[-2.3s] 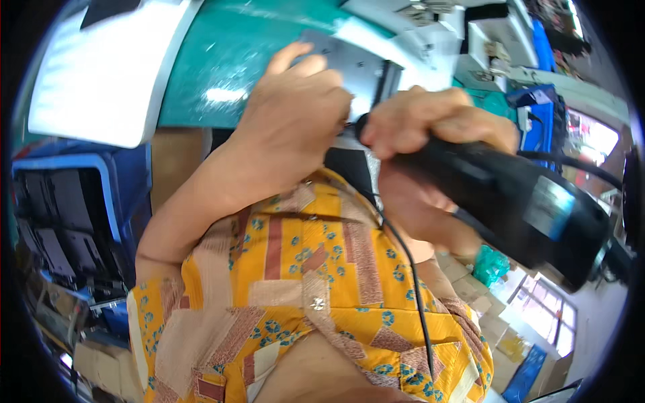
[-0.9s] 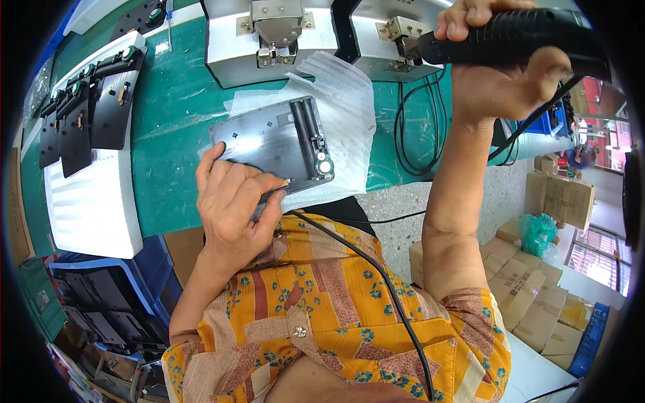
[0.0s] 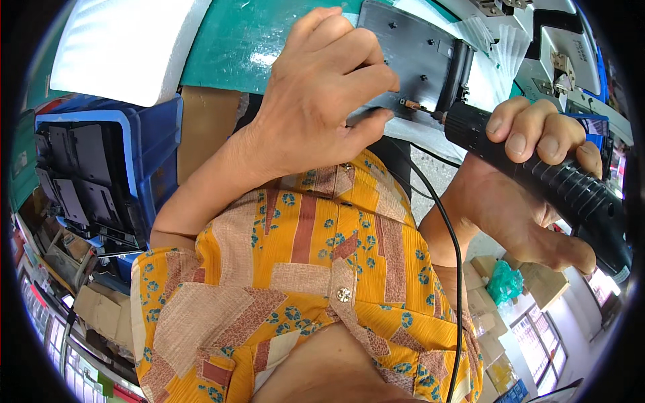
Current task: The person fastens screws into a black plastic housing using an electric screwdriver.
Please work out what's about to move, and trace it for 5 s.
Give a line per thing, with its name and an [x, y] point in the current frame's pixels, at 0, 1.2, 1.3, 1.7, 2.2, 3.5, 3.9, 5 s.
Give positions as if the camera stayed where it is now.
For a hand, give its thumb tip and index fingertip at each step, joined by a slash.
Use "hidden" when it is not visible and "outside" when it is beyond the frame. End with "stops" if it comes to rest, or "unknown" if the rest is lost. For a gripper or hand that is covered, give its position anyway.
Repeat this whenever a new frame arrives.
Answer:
black electric screwdriver: [539, 171] [537, 171] [538, 171] [537, 172] [537, 174] [547, 181] [532, 139] [545, 150]
black plastic housing: [413, 62] [417, 62] [416, 61] [416, 61] [417, 62] [415, 59] [388, 39] [402, 84]
left hand: [377, 110]/[397, 92] [387, 110]/[390, 88] [387, 108]/[390, 88] [389, 110]/[388, 89] [389, 110]/[389, 92] [382, 96]/[389, 78] [423, 129]/[420, 90] [422, 157]/[458, 78]
right hand: [572, 304]/[593, 167] [565, 314]/[582, 158] [567, 315]/[584, 155] [559, 317]/[583, 156] [564, 320]/[586, 153] [547, 283]/[581, 152] [552, 178]/[556, 131] [573, 180]/[561, 122]

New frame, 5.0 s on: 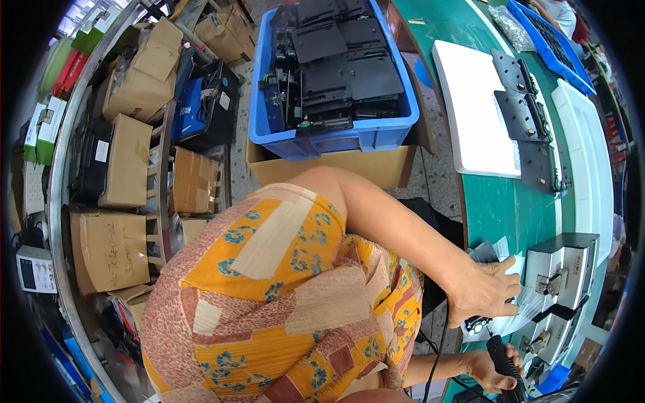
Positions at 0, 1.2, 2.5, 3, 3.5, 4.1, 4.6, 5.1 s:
black plastic housing: [484, 287] [316, 99] [328, 94] [328, 98] [328, 96] stops
left hand: [450, 325]/[503, 306] [312, 96]/[373, 107] [360, 90]/[381, 81] [341, 109]/[362, 92] [336, 92]/[345, 81] [339, 106]/[360, 111] [342, 100]/[362, 105] [349, 103]/[362, 97]

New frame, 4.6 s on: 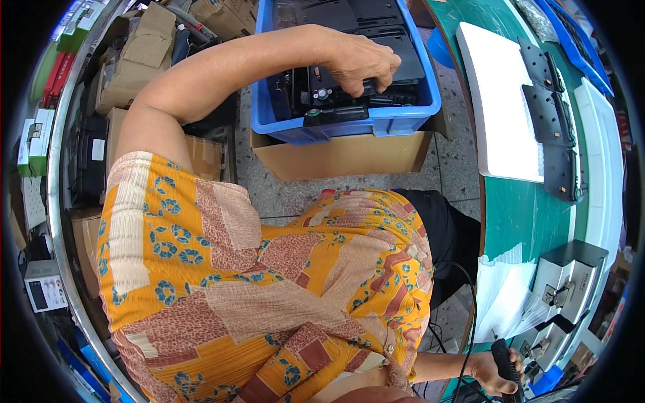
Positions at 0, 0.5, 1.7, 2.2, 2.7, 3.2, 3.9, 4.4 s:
black electric screwdriver: [506, 369] [507, 368] [503, 382] [503, 383] [497, 384] [501, 386] [498, 385] [499, 381]
black plastic housing: [341, 78] [338, 75] [351, 68] hidden hidden hidden hidden hidden
black plastic housing: [547, 115] [547, 115] [547, 115] [552, 118] [560, 126] [508, 293] stops
left hand: [353, 83]/[375, 88] [360, 86]/[375, 79] [426, 91]/[442, 78] [532, 139]/[535, 86] [547, 143]/[551, 83] [490, 260]/[535, 276] [497, 280]/[515, 286] [484, 306]/[494, 310]
right hand: [514, 386]/[521, 370] [516, 385]/[523, 369] [506, 394]/[516, 376] [506, 393]/[514, 373] [497, 397]/[511, 375] [497, 397]/[518, 376] outside/[517, 384] outside/[517, 384]

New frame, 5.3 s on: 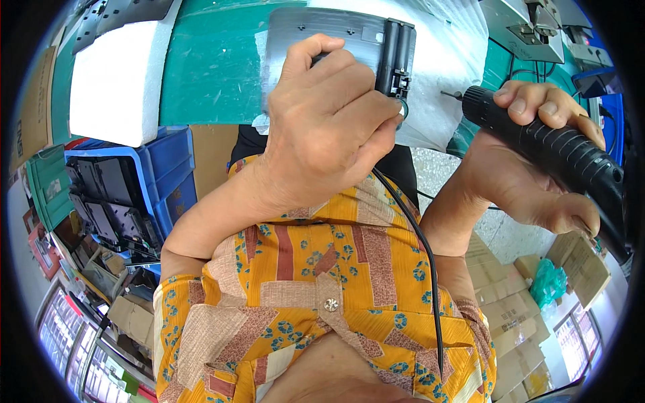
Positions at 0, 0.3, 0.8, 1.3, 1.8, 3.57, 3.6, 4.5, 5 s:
black electric screwdriver: [549, 149] [550, 149] [555, 152] [555, 153] [568, 165] hidden hidden hidden [574, 141]
left hand: [381, 116]/[393, 109] [369, 120]/[379, 111] [372, 126]/[395, 114] [384, 118]/[391, 111] [380, 117]/[388, 109] [388, 140]/[401, 122] [388, 140]/[401, 123] [390, 140]/[402, 123] [383, 132]/[399, 116]
right hand: [576, 267]/[592, 125] [581, 263]/[591, 128] [582, 256]/[590, 128] [581, 264]/[592, 128] [573, 265]/[603, 133] unknown

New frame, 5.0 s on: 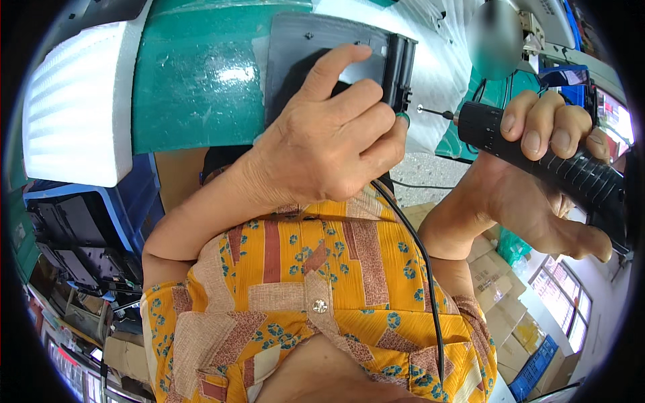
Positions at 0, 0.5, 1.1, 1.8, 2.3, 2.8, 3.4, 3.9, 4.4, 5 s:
black electric screwdriver: [549, 161] [533, 159] [528, 166] [556, 218] [597, 72] hidden hidden [538, 204] [518, 193] [511, 220]
left hand: [375, 143]/[392, 129] [374, 142]/[393, 128] [379, 147]/[398, 131] [388, 146]/[388, 137] [381, 144]/[388, 134] [385, 152]/[390, 143] [387, 147]/[396, 136] [375, 128]/[398, 116] [377, 134]/[397, 112] [386, 127]/[391, 121]
right hand: [586, 285]/[608, 152] [577, 287]/[598, 159] [561, 317]/[582, 162] [512, 339]/[568, 177] unknown

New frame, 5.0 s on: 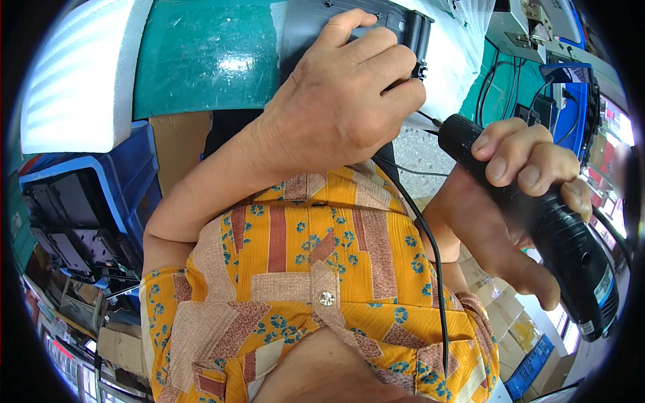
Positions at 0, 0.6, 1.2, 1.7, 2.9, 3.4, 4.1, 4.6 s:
black electric screwdriver: [529, 207] [543, 244] [610, 183] [615, 140] [605, 112] [605, 120] [542, 154] [519, 145]
black plastic housing: [355, 45] [367, 48] [341, 51] [337, 59] [344, 50] [341, 54] [347, 57] [350, 61]
left hand: [397, 108]/[403, 101] [396, 112]/[421, 99] [365, 118]/[389, 100] [364, 130]/[384, 112] [368, 121]/[389, 101] [368, 119]/[386, 103] [326, 107]/[334, 98] [327, 107]/[328, 93]
right hand: [522, 342]/[581, 202] [496, 356]/[581, 218] unknown

